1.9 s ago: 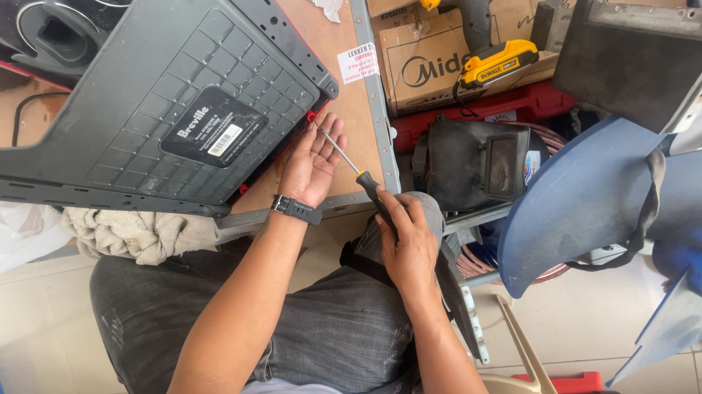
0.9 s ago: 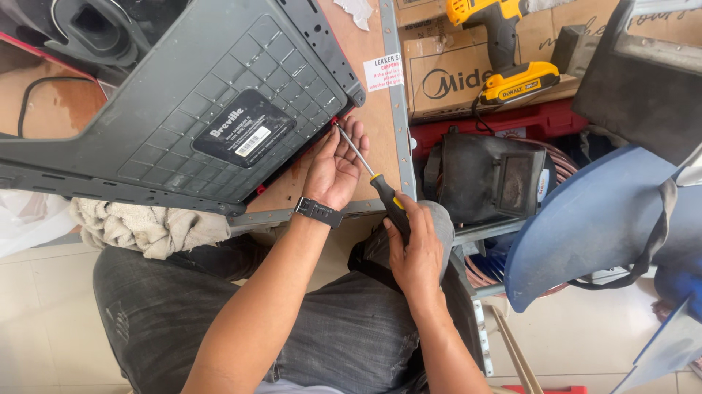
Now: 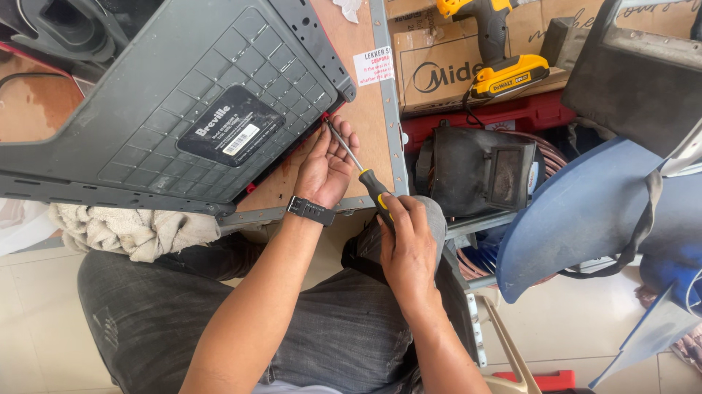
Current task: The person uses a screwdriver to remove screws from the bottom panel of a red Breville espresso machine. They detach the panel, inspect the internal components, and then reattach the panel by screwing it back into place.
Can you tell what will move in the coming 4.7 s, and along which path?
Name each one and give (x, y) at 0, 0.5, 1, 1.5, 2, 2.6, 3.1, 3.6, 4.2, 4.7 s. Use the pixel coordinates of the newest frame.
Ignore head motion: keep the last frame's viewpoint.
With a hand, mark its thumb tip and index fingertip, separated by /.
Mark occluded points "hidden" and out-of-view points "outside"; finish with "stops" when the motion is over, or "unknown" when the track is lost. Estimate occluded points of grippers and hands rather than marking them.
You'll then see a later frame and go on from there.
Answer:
black and yellow screwdriver: (367, 177) (369, 179) (373, 181) (372, 180) (368, 172) (380, 173) (390, 169) (397, 170) (398, 159) (397, 165)
left hand: (325, 126)/(336, 121) (326, 128)/(337, 124) (330, 128)/(339, 125) (326, 128)/(336, 126) (324, 126)/(333, 123) (371, 177)/(375, 170) (385, 157)/(384, 164) (389, 153)/(383, 170) (372, 156)/(374, 166) (383, 151)/(383, 156)
right hand: (382, 219)/(387, 196) (383, 220)/(388, 197) (382, 218)/(396, 195) (381, 221)/(387, 200) (380, 208)/(396, 188) (408, 195)/(392, 204) (411, 206)/(397, 191) (378, 214)/(391, 191) (387, 199)/(375, 186) (373, 216)/(397, 196)

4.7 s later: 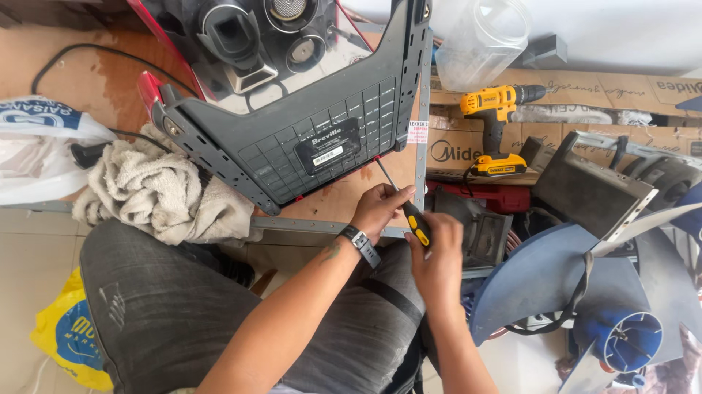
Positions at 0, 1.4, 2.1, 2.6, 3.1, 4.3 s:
black and yellow screwdriver: (405, 204) (403, 200) (338, 200) stops
left hand: (413, 186)/(407, 192) (348, 164)/(355, 161) (215, 250)/(221, 269) (65, 322)/(93, 325) outside unknown
right hand: (419, 230)/(435, 219) (420, 220)/(415, 215) (370, 228)/(399, 202) unknown

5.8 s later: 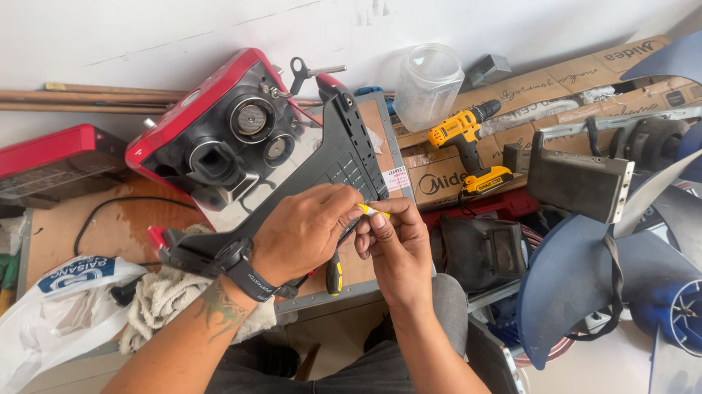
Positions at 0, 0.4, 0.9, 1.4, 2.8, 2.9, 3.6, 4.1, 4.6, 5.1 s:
small yellow glue tube: (376, 213) (391, 206) (396, 213) (396, 219) (401, 138) (401, 140) (409, 166) (424, 255) (419, 293) (419, 293)
small yellow glue cap: (361, 207) (378, 203) (379, 208) (375, 210) hidden hidden hidden hidden hidden hidden
small black rubber foot: (347, 102) (347, 102) (347, 102) (347, 102) hidden hidden (376, 94) (366, 263) (355, 326) (357, 329)
left hand: (358, 211)/(353, 207) (369, 204)/(367, 195) (389, 211)/(378, 186) (378, 189)/(388, 190) (351, 109)/(359, 95) (350, 110)/(357, 97) (378, 105)/(374, 95) (350, 258)/(371, 250) (339, 319)/(365, 300) (339, 322)/(366, 305)
right hand: (378, 218)/(373, 210) (391, 203)/(389, 196) (396, 211)/(395, 204) (395, 215)/(396, 208) (419, 137)/(406, 133) (419, 137)/(405, 134) (428, 159)/(413, 160) (427, 257)/(419, 252) (405, 318)/(399, 311) (405, 322)/(398, 316)

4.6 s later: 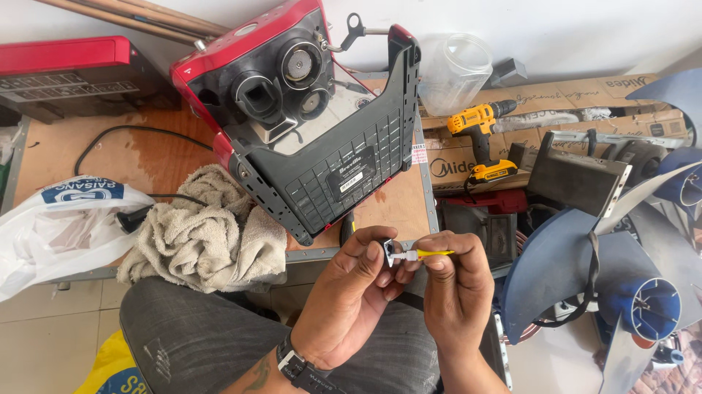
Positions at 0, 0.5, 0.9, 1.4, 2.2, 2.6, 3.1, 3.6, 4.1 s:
small yellow glue tube: (423, 254) (424, 257) (421, 255) (406, 245) (402, 235) (409, 235) (442, 239) (458, 245) (452, 248)
small yellow glue cap: hidden hidden hidden (371, 268) (368, 264) (373, 261) (403, 261) (423, 260) (419, 259)
small black rubber foot: (388, 253) (388, 257) (385, 256) (374, 250) (371, 246) (375, 244) (409, 242) (428, 239) (422, 237)
left hand: (373, 245)/(395, 234) (371, 249)/(395, 239) (369, 246)/(395, 238) (359, 241)/(384, 233) (356, 239)/(379, 230) (359, 236)/(384, 230) (392, 233)/(415, 229) (409, 229)/(432, 228) (405, 229)/(431, 227)
right hand: (435, 253)/(427, 247) (434, 257)/(427, 252) (431, 253)/(423, 249) (415, 246)/(406, 240) (409, 234)/(402, 230) (414, 235)/(408, 231) (448, 240)/(441, 234) (466, 245)/(460, 241) (456, 245)/(451, 244)

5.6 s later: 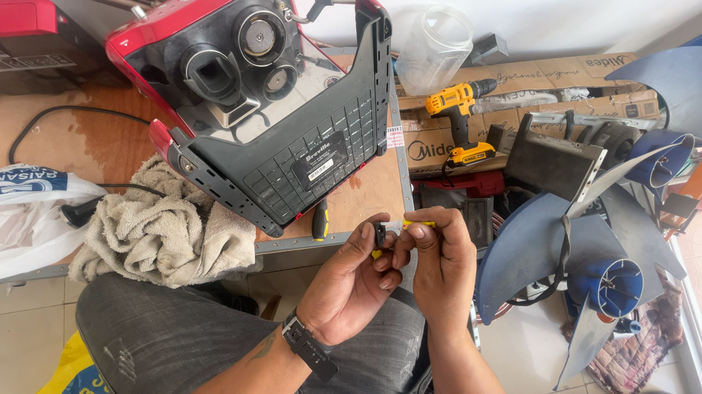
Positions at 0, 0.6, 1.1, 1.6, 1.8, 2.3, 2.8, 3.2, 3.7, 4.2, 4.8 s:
small yellow glue tube: (411, 224) (417, 227) (411, 230) (429, 215) (420, 212) (420, 149) (422, 112) (423, 65) (413, 32) stops
small yellow glue cap: (376, 254) (376, 252) (375, 251) (364, 231) hidden hidden hidden hidden (335, 119) (324, 105) hidden
small black rubber foot: (380, 234) (379, 231) (377, 230) (370, 209) (375, 194) (382, 132) (392, 99) (389, 51) (378, 31) (377, 30) (366, 35)
left hand: (361, 224)/(387, 218) (361, 222)/(387, 216) (360, 222)/(385, 213) (355, 205)/(375, 196) (362, 194)/(376, 183) (372, 133)/(380, 121) (381, 104)/(388, 90) (372, 100)/(380, 86) (355, 105)/(365, 91) (346, 84)/(354, 70) (372, 43)/outside
right hand: (418, 222)/(411, 219) (422, 225)/(415, 222) (416, 228)/(410, 225) (438, 218)/(428, 213) (423, 215)/(428, 212) (398, 150)/(417, 148) (397, 108)/(424, 107) (396, 63)/(422, 58) (386, 38)/(408, 21) (384, 34)/(407, 15) (375, 39)/(405, 22)

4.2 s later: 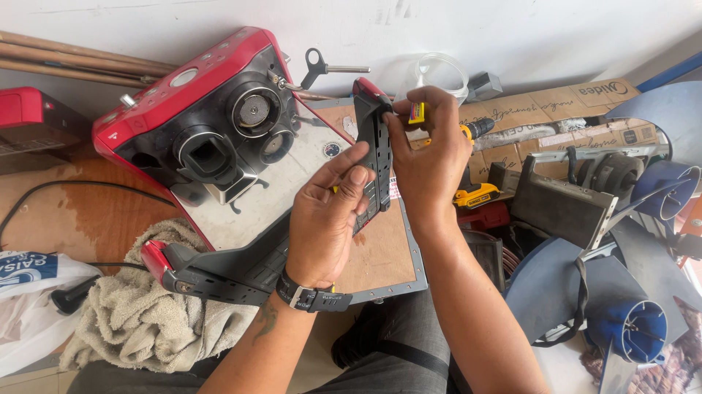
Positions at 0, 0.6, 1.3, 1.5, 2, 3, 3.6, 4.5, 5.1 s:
small yellow glue tube: (417, 109) (415, 105) (422, 98) (423, 107) (440, 189) (453, 187) (439, 205) (405, 92) (399, 94)
small black rubber foot: (385, 111) (373, 110) (370, 104) stops
left hand: (358, 172)/(364, 150) (379, 119)/(343, 73) (376, 112)/(339, 73) (375, 112)/(338, 74) (384, 114)/(345, 75) (386, 122)/(341, 73) (384, 107)/(349, 72) (376, 108)/(343, 64) (378, 109)/(341, 66)
right hand: (392, 114)/(416, 98) (381, 113)/(411, 94) (378, 114)/(418, 92) (386, 118)/(422, 98) (423, 190)/(438, 183) (455, 193)/(451, 184) (439, 210)/(436, 202) (406, 94)/(405, 86) (401, 96)/(399, 85)

